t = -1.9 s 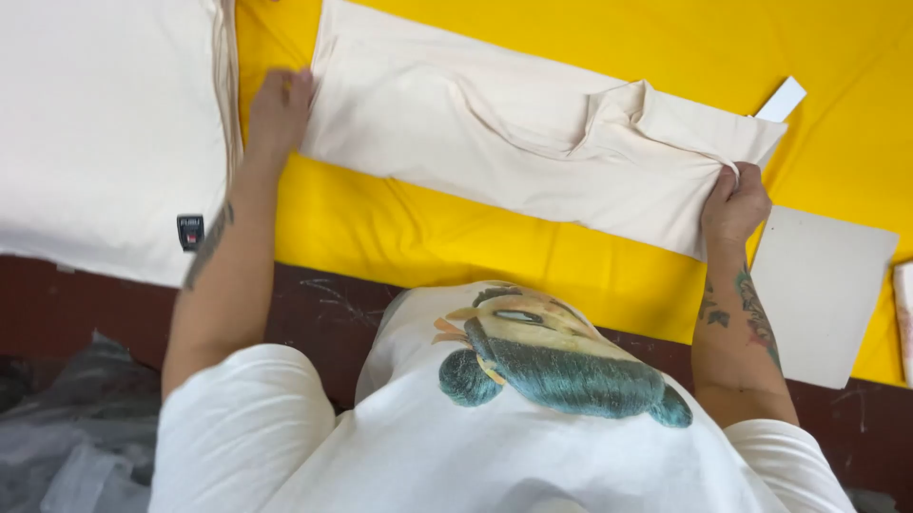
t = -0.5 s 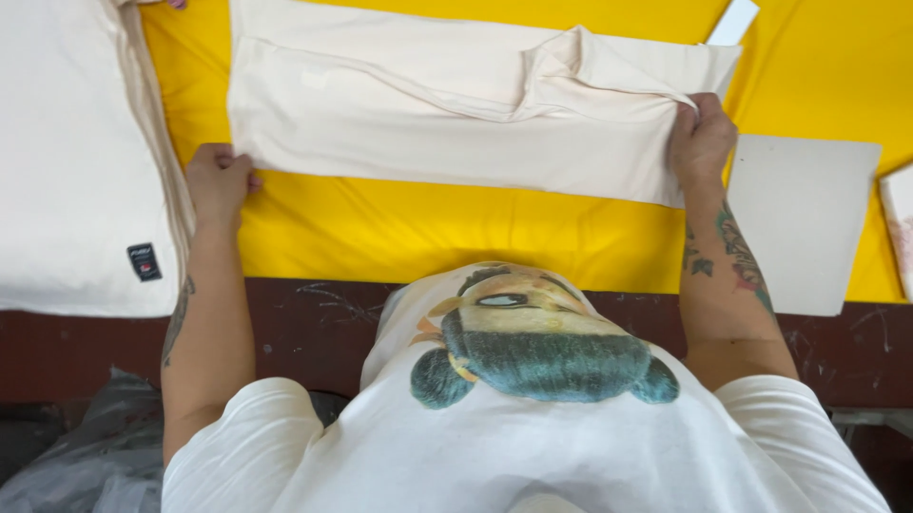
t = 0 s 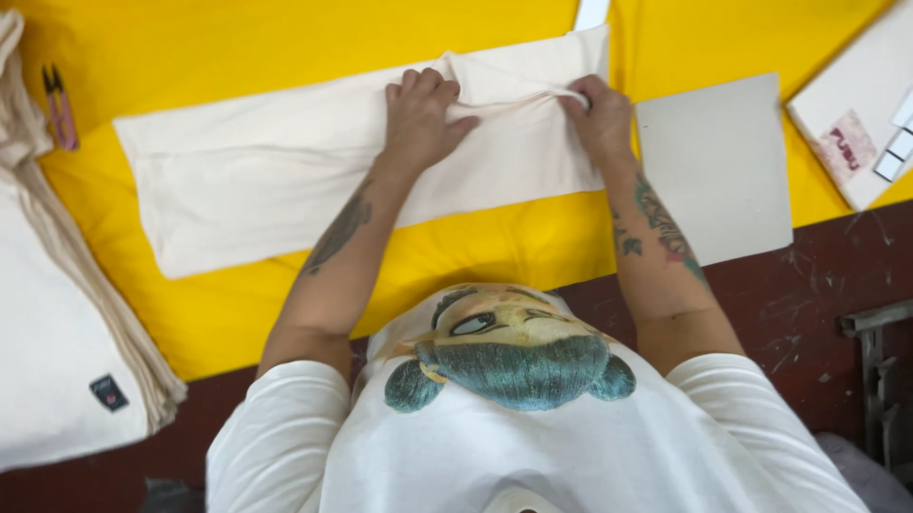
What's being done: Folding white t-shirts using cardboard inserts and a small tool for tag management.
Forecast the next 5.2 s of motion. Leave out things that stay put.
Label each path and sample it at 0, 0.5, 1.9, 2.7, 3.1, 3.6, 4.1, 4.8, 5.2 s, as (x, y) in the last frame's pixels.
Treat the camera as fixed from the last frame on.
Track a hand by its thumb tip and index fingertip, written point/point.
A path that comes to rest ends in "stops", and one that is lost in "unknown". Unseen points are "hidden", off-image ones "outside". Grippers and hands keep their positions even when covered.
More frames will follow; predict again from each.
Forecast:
cream FUBU t-shirt with hang tags: (374, 151) (389, 149) (397, 151) (379, 160) (364, 164) (364, 159) (373, 164) (459, 99) (554, 115)
left hand: (476, 121)/(454, 95) (457, 139)/(466, 140) (554, 96)/(564, 91) (394, 151)/(385, 120) (253, 147)/(256, 125) (133, 148)/(138, 140) (171, 199)/(142, 205) (405, 6)/outside (704, 90)/(705, 70)
right hand: (562, 96)/(571, 96) (565, 89)/(574, 95) (610, 175)/(619, 189) (532, 139)/(552, 107) (538, 145)/(540, 122) (504, 173)/(514, 145) (525, 145)/(543, 110) (453, 222)/(459, 180) (491, 225)/(482, 210)

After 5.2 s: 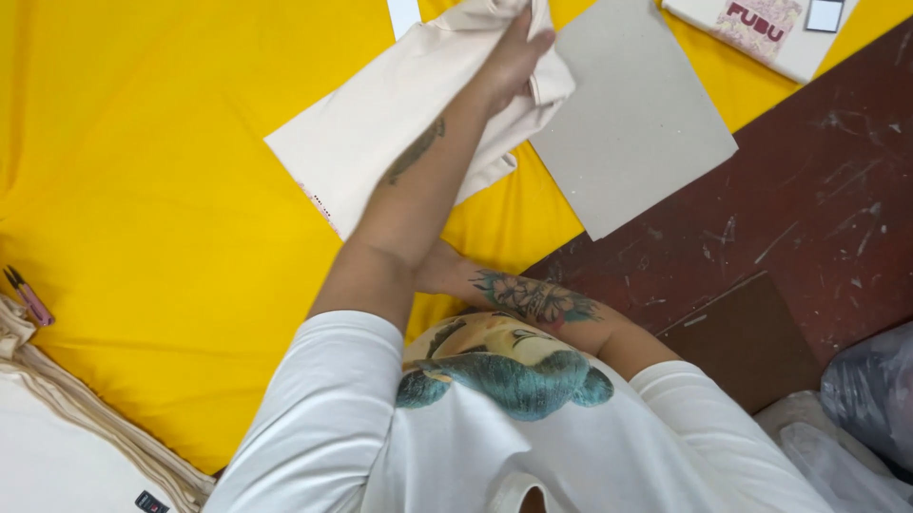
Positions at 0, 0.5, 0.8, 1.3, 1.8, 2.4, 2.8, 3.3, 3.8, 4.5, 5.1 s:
cream FUBU t-shirt with hang tags: (414, 121) (432, 117) (426, 120) (431, 119) (430, 104) (429, 121) (435, 121) (396, 142) (332, 219) (336, 217) (345, 214)
left hand: (551, 30)/(551, 5) (397, 228)/(377, 221) (364, 239)/(374, 229) (357, 186)/(364, 169) (418, 169)/(389, 124) (366, 165)/(325, 140) (350, 177)/(356, 163) (245, 229)/(285, 207) (265, 310)/(262, 307) (285, 262)/(265, 254) (410, 245)/(410, 244)
right hand: (404, 245)/(390, 234) (557, 108)/(585, 79) (587, 53)/(590, 61) (545, 21)/outside outside (547, 75)/(553, 33) (474, 155)/(475, 108) (502, 84)/(456, 62) (429, 171)/(461, 140) (412, 277)/(420, 242) (414, 260)/(420, 248)

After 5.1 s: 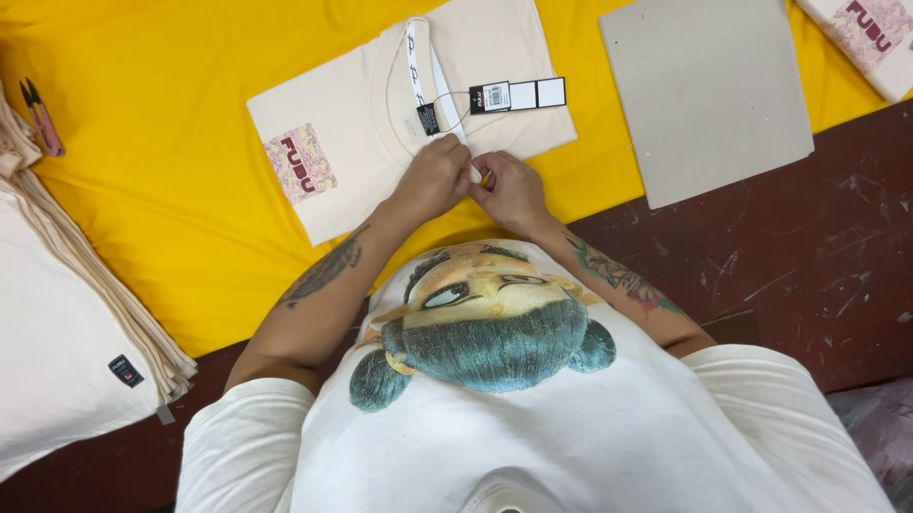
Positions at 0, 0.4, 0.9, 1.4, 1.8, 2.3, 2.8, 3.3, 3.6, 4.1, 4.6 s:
cream FUBU t-shirt with hang tags: (411, 118) (410, 104) (398, 108) (389, 110) (386, 109) (410, 110) (412, 112) (416, 95) (416, 95) (421, 100) (425, 100)
pink thread snips with black blades: (41, 118) (41, 118) (41, 118) (41, 118) (84, 115) (334, 69) (474, 168) (485, 106) (487, 107) (490, 99) (508, 99)
left hand: (467, 170)/(467, 168) (469, 108)/(488, 82) (258, 174)/(245, 166) outside (90, 108)/(67, 104) (332, 67)/(317, 34) (480, 145)/(495, 157) (488, 116)/(496, 95) (489, 115)/(501, 97) (494, 108)/(503, 87) (509, 108)/(520, 94)
right hand: (468, 185)/(476, 175) (466, 170)/(476, 169) (514, 104)/(519, 104) (515, 119)/(522, 94) (510, 99)/(516, 99) (518, 99)/(517, 96) (514, 93)/(512, 95) (513, 86)/(514, 92) (515, 87)/(515, 94) (532, 76)/(533, 78) (538, 73)/(533, 77)

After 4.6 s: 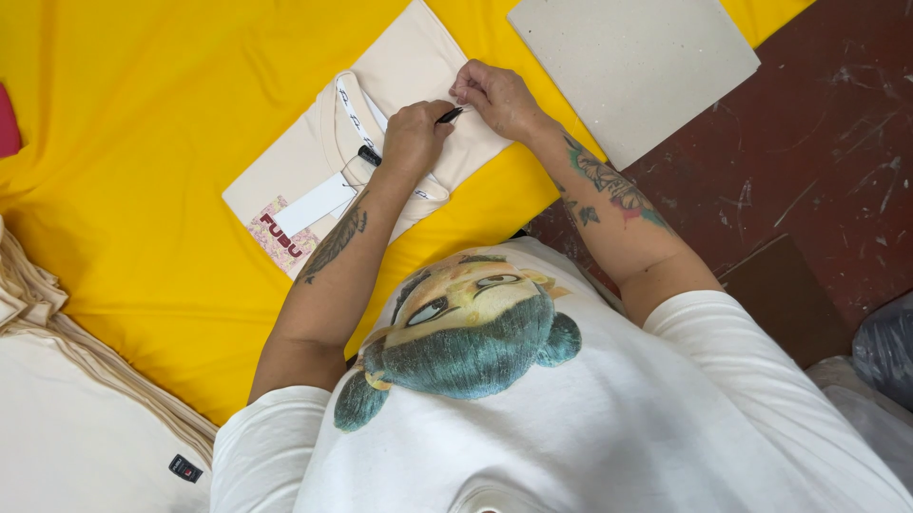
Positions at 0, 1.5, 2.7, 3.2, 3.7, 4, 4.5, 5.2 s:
cream FUBU t-shirt with hang tags: (365, 145) (365, 160) (367, 157) (360, 167) stops
pink thread snips with black blades: (444, 118) (400, 165) (349, 147) (210, 269) (388, 217) (407, 206) (410, 205) (387, 213)
left hand: (450, 126)/(456, 110) (405, 172)/(408, 148) (363, 147)/(357, 127) (227, 259)/(219, 252) (398, 225)/(393, 201) (406, 214)/(406, 199) (407, 211)/(410, 200) (392, 219)/(394, 200)
right hand: (460, 87)/(458, 91) (435, 159)/(438, 158) (482, 194)/(518, 198) (424, 193)/(419, 188) (428, 193)/(429, 192) (428, 191)/(431, 192) (426, 187)/(425, 190) (439, 189)/(438, 185)

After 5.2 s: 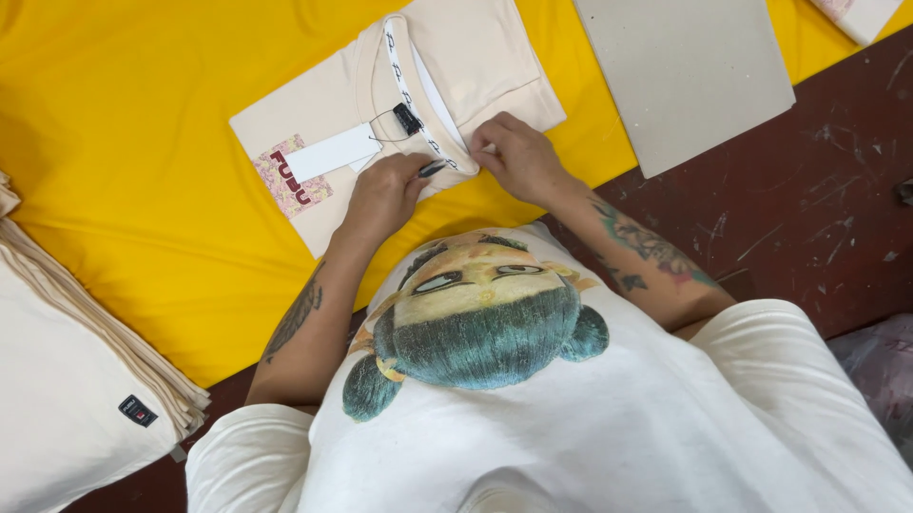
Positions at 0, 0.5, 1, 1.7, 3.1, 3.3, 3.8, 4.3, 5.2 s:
cream FUBU t-shirt with hang tags: (397, 117) (396, 116) (393, 116) (393, 115) (377, 115) (379, 114) (386, 109) (380, 99) (355, 124)
pink thread snips with black blades: (427, 170) (431, 172) (429, 166) (435, 165) (130, 239) stops
left hand: (425, 177)/(430, 158) (425, 179)/(433, 162) (424, 172)/(431, 155) (430, 171)/(438, 157) (288, 181)/(283, 167) (354, 172)/(338, 137) (348, 152)/(354, 130) (395, 116)/(381, 96) (357, 80)/(352, 73)
right hand: (478, 156)/(477, 152) (456, 155)/(458, 156) (458, 153)/(455, 136) (461, 151)/(451, 125) (433, 146)/(432, 121) (437, 142)/(435, 122) (438, 141)/(437, 124) (490, 51)/(526, 5) (407, 88)/(382, 57)

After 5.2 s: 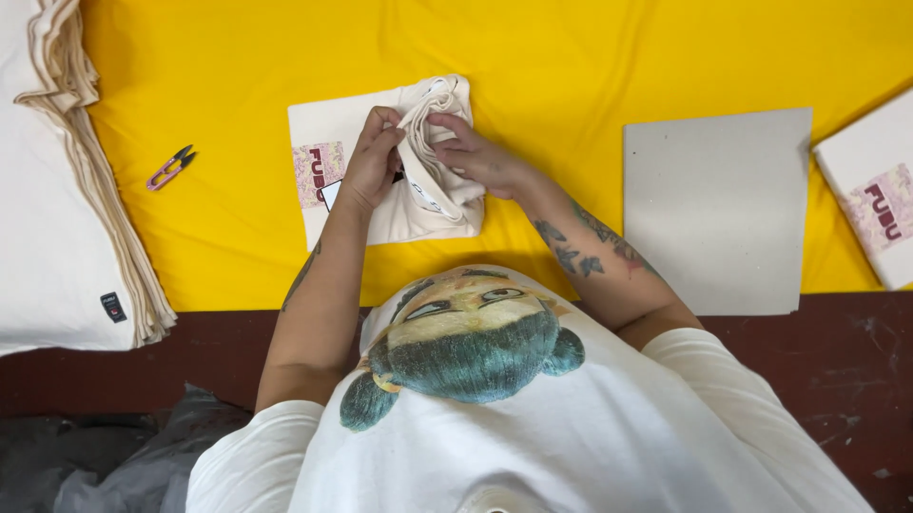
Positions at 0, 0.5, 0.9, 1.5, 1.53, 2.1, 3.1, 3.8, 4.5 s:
left hand: (400, 131)/(398, 124) (413, 121)/(409, 107) (431, 101)/(423, 110) (440, 160)/(443, 165) (436, 171)/(443, 172) (430, 236)/(443, 237) (460, 238)/(464, 240) (429, 105)/(430, 97) (412, 151)/(412, 137)
right hand: (441, 154)/(434, 117) (441, 164)/(428, 130) (422, 157)/(413, 126) (402, 192)/(387, 144) (404, 193)/(389, 147) (450, 222)/(428, 203) (411, 209)/(382, 187) (534, 178)/(517, 132) (439, 127)/(434, 89)

